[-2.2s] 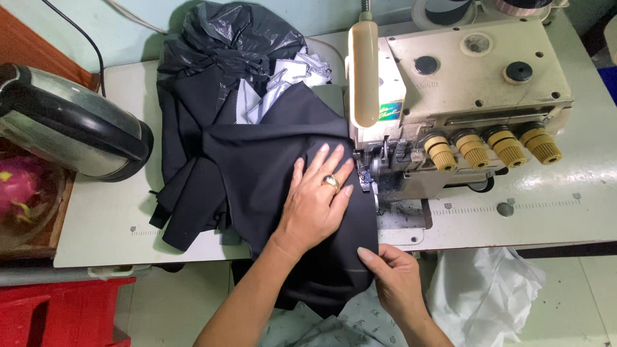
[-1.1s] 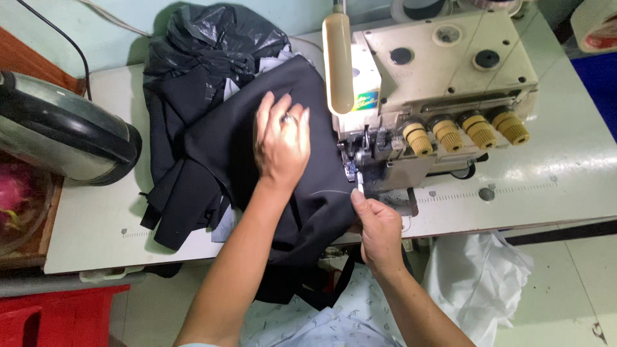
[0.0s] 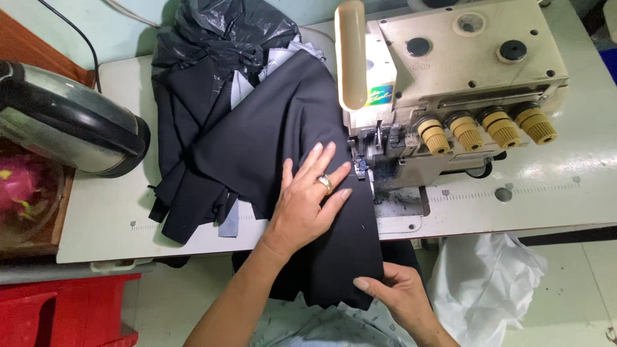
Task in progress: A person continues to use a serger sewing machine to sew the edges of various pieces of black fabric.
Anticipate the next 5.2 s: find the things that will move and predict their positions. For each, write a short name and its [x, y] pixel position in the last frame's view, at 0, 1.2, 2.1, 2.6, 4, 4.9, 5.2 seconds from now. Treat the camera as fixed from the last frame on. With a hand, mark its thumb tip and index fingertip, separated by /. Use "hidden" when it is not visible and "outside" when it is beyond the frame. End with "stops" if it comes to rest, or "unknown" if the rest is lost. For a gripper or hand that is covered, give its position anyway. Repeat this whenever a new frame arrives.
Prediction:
black fabric panel: [289, 173] [282, 164] [278, 141] [276, 167] [261, 154] [254, 146] [260, 139]
left hand: [347, 197]/[351, 171] [334, 117]/[337, 98] [192, 105]/[180, 128] unknown
right hand: [357, 286]/[355, 283] [347, 217]/[347, 216] [370, 258]/[363, 245] [321, 300]/[321, 280] [351, 223]/[375, 205] [353, 218]/[357, 204] [357, 218]/[358, 203]

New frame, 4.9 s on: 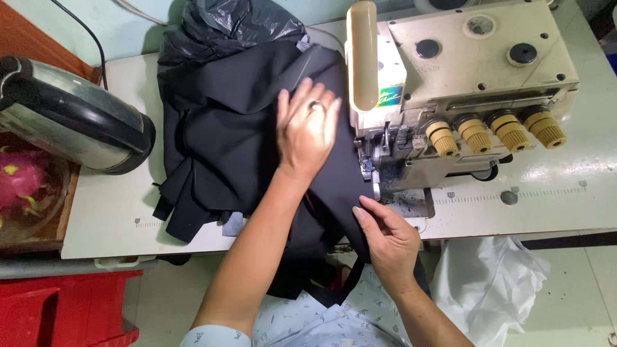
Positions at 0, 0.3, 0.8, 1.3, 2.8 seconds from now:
black fabric panel: [260, 145] [268, 137] [263, 135] [258, 130] [189, 160]
left hand: [340, 113]/[336, 103] [367, 221]/[361, 200] [352, 198]/[358, 173] [351, 165]/[352, 140] [264, 294]/[262, 289]
right hand: [358, 218]/[363, 203] [363, 218]/[364, 202] [358, 215]/[362, 201] [341, 218]/[358, 186] [333, 292]/[342, 281]

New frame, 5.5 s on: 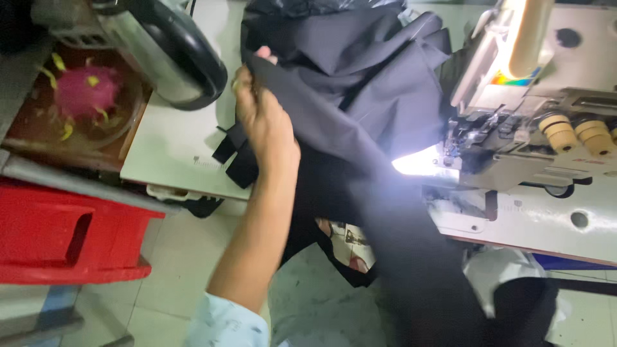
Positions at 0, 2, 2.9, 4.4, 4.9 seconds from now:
black fabric panel: [376, 198] [349, 200] [350, 191] [379, 157] [390, 149]
left hand: [264, 76]/[268, 66] [255, 113]/[260, 98] [446, 225]/[436, 175] [430, 108]/[440, 90] [428, 211]/[422, 170]
right hand: outside/[515, 289] [437, 192]/[426, 183] [423, 203]/[418, 203] [422, 205]/[425, 202] [401, 269]/[404, 270]

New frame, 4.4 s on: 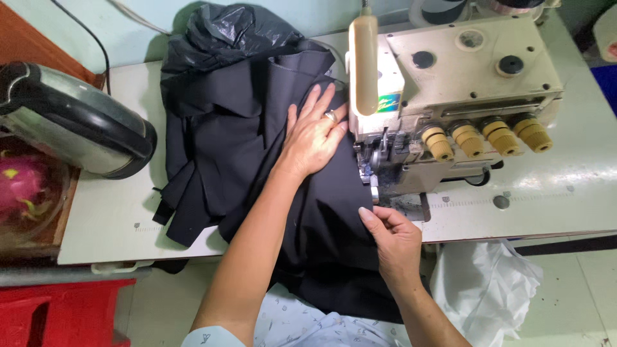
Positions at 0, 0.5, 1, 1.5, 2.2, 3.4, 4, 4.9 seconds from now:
black fabric panel: [313, 183] [315, 176] [303, 181] [305, 177] [308, 172] [310, 160] [314, 166] [309, 161]
left hand: [345, 129]/[351, 111] [357, 227]/[348, 188] [366, 227]/[360, 204] [354, 208]/[359, 179] [348, 161]/[352, 138] [337, 151]/[335, 140] [353, 206]/[356, 178] [343, 143]/[343, 117]
right hand: [363, 219]/[365, 214] [352, 287]/[357, 286] [357, 307]/[359, 312] [364, 293]/[365, 298] [362, 250]/[360, 253] [357, 249]/[356, 250] [359, 304]/[383, 308] [352, 239]/[351, 243]

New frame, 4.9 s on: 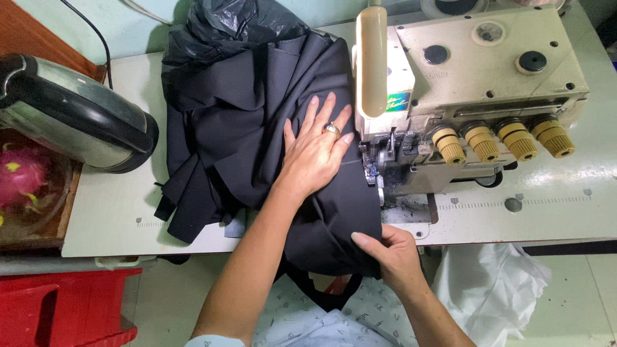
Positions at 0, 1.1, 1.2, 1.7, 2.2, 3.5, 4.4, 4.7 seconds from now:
black fabric panel: [313, 159] [308, 168] [308, 167] [306, 168] [306, 161] [306, 162] [312, 160] [304, 148]
left hand: [350, 141]/[350, 113] [256, 224]/[260, 222] [212, 210]/[211, 211] [245, 216]/[247, 212] [371, 248]/[359, 203] [349, 134]/[357, 108] [327, 67]/[319, 60] [371, 230]/[359, 198]
right hand: [356, 241]/[355, 244] [360, 246]/[356, 246] [360, 246]/[355, 243] [356, 246]/[361, 259] [364, 233]/[362, 238] [357, 219]/[365, 198] [366, 220]/[375, 199] [364, 218]/[372, 197]

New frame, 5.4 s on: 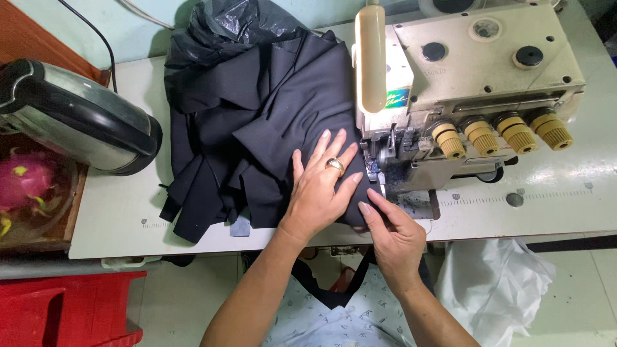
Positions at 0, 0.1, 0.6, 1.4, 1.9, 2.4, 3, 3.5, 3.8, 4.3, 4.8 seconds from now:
black fabric panel: [299, 135] [300, 134] [296, 126] [285, 147] [293, 140] [292, 155] [295, 141] [296, 139] [298, 134] stops
left hand: [358, 181]/[357, 151] [359, 176]/[357, 146] [354, 143]/[351, 115] [256, 213]/[252, 206] [358, 202]/[361, 188] [362, 209]/[360, 185] [366, 239]/[363, 206] [357, 199]/[359, 168] [357, 180]/[356, 148] [353, 149]/[352, 123] [347, 121]/[342, 96]
right hand: [364, 213]/[370, 196] [364, 213]/[367, 198] [343, 214]/[361, 178] [324, 248]/[322, 233] [336, 243]/[332, 250] [368, 252]/[364, 265] [370, 254]/[374, 231] [366, 229]/[375, 206] [367, 225]/[377, 203] [362, 226]/[365, 211] [351, 221]/[362, 194]

